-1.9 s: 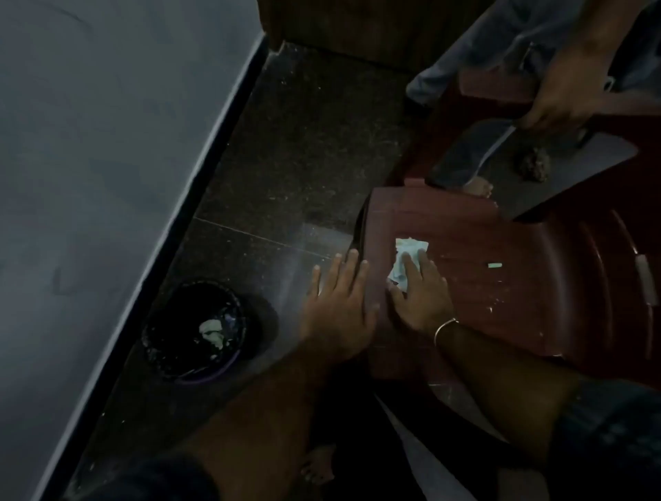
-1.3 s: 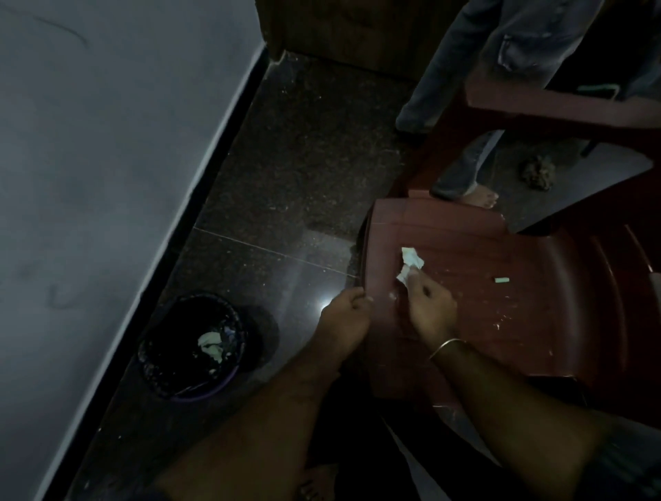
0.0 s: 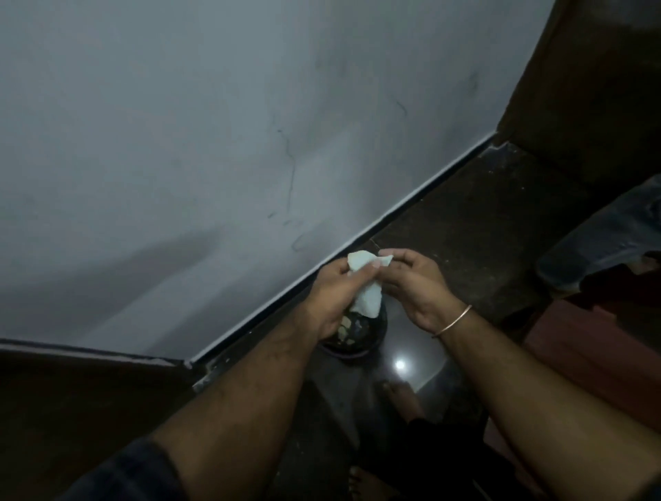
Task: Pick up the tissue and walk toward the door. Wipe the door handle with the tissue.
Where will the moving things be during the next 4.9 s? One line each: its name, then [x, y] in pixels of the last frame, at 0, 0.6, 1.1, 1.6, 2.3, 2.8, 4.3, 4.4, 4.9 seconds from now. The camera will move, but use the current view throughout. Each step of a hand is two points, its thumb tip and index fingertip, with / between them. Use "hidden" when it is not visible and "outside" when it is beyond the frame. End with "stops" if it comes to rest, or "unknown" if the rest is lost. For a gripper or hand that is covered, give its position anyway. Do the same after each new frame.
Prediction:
white tissue: [367, 281] [48, 267] outside outside outside outside outside outside outside
left hand: [375, 264]/[376, 266] [68, 270]/[23, 246] outside outside outside outside outside outside outside
right hand: [371, 273]/[379, 257] [88, 252]/[61, 245] outside outside outside outside outside outside outside

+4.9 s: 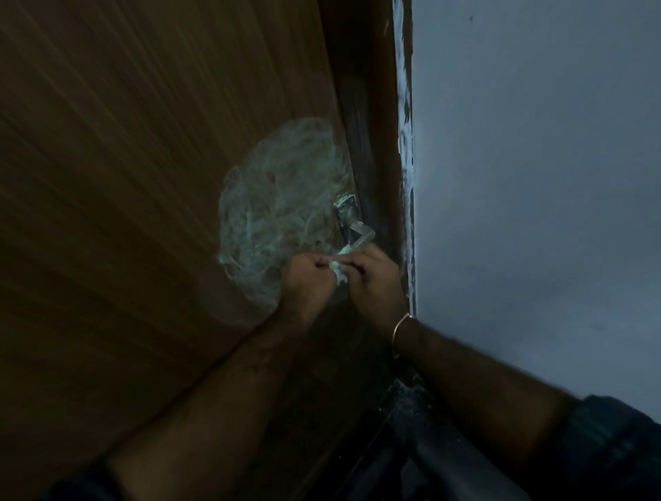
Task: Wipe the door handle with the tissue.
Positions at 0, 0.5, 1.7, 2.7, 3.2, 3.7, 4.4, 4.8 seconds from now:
white tissue: [340, 268] [375, 229] [342, 255] [375, 233] [355, 229] [359, 226] [367, 231] [358, 236]
left hand: [336, 268]/[337, 262] [342, 251]/[348, 245] [332, 254]/[339, 254] [335, 255]/[347, 260] [337, 261]/[344, 258] [335, 258]/[343, 254] [327, 261]/[342, 253] [332, 256]/[337, 257]
right hand: [350, 262]/[341, 258] [384, 227]/[380, 219] [342, 258]/[344, 257] [388, 243]/[380, 236] [367, 225]/[360, 224] [367, 233]/[361, 226] [379, 236]/[371, 226] [358, 238]/[356, 231]

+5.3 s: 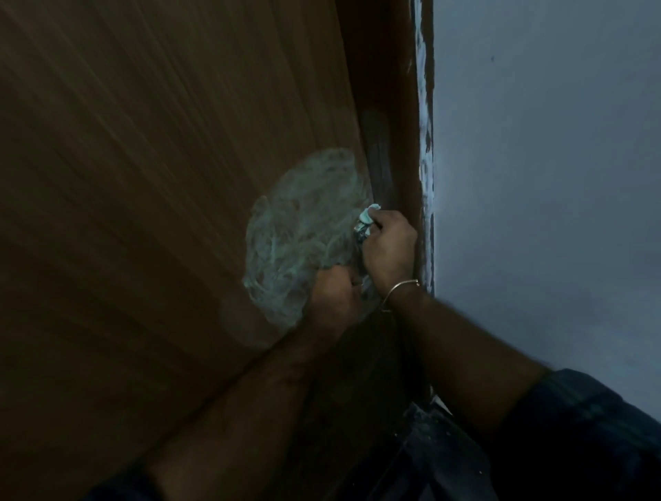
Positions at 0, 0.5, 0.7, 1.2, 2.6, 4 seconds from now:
white tissue: [367, 219] [361, 261] [372, 252] [376, 251] [388, 262] [382, 285]
left hand: [360, 281]/[356, 282] [362, 281]/[362, 285] [361, 267]/[368, 273] [379, 260]/[376, 243] [360, 257]/[365, 252] [380, 279]/[379, 273]
right hand: [379, 227]/[376, 209] [369, 265]/[361, 263] [383, 256]/[373, 247] [386, 255]/[379, 239] [416, 252]/[413, 251] [389, 289]/[389, 259]

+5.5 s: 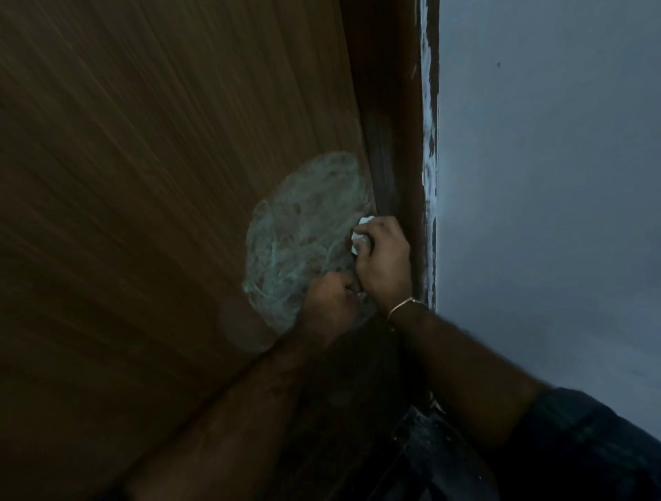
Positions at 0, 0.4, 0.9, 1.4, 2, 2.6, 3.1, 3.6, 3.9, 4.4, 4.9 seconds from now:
white tissue: [360, 232] [358, 232] [359, 231] [390, 225] [359, 235] [359, 242] [366, 233] [376, 234] [380, 245] [387, 252] [378, 292]
right hand: [361, 240]/[357, 230] [357, 243]/[361, 222] [358, 247]/[359, 228] [387, 226]/[389, 217] [370, 251]/[361, 239] [372, 257]/[363, 247] [376, 244]/[364, 234] [374, 247]/[378, 233] [379, 254]/[378, 237] [405, 252]/[388, 263] [381, 290]/[383, 282]

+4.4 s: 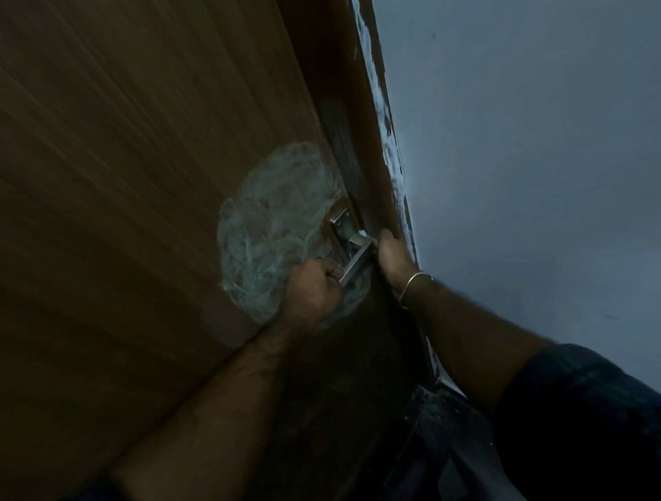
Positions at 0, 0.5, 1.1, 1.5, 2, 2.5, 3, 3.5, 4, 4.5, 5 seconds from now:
white tissue: [365, 236] [362, 276] [376, 288] [347, 254] [347, 239] [350, 240] [353, 241] [344, 266] [375, 239] [353, 233] [331, 230]
right hand: [382, 233]/[368, 246] [365, 273]/[366, 266] [375, 289]/[378, 286] [345, 258]/[350, 247] [359, 239]/[349, 236] [348, 264]/[348, 256] [363, 243]/[359, 238] [358, 272]/[348, 266] [379, 252]/[377, 239] [358, 234]/[358, 230] [336, 236]/[332, 234]

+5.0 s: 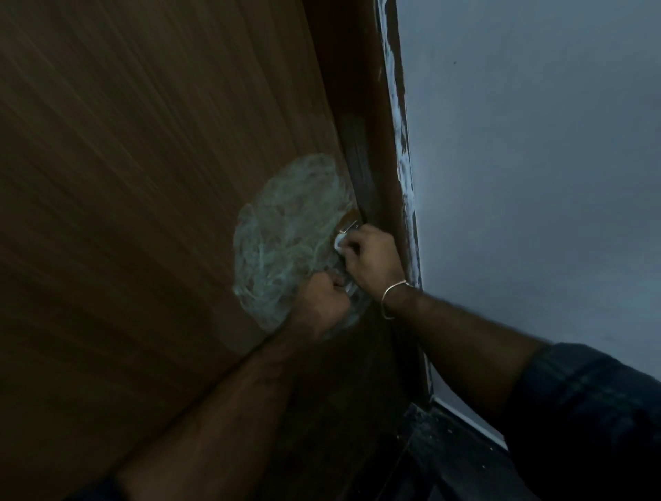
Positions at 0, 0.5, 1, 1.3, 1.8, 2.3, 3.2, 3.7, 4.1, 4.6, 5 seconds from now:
white tissue: [341, 241] [353, 215] [358, 235] [352, 237] [384, 294] [352, 267] [375, 249] [364, 247] [345, 280] [370, 252] [372, 255]
left hand: [339, 288]/[349, 284] [343, 293]/[349, 294] [341, 288]/[344, 292] [344, 288]/[351, 288] [344, 289]/[348, 289] [345, 285]/[346, 287] [342, 286]/[347, 288] [344, 285]/[343, 284] [343, 296]/[348, 293] [343, 302]/[354, 301] [341, 301]/[351, 291]
right hand: [346, 246]/[341, 244] [359, 221]/[356, 214] [361, 244]/[356, 239] [358, 242]/[353, 236] [385, 292]/[386, 286] [356, 269]/[353, 265] [380, 253]/[372, 246] [369, 252]/[367, 251] [349, 292]/[345, 286] [369, 259]/[367, 252] [371, 268]/[365, 259]

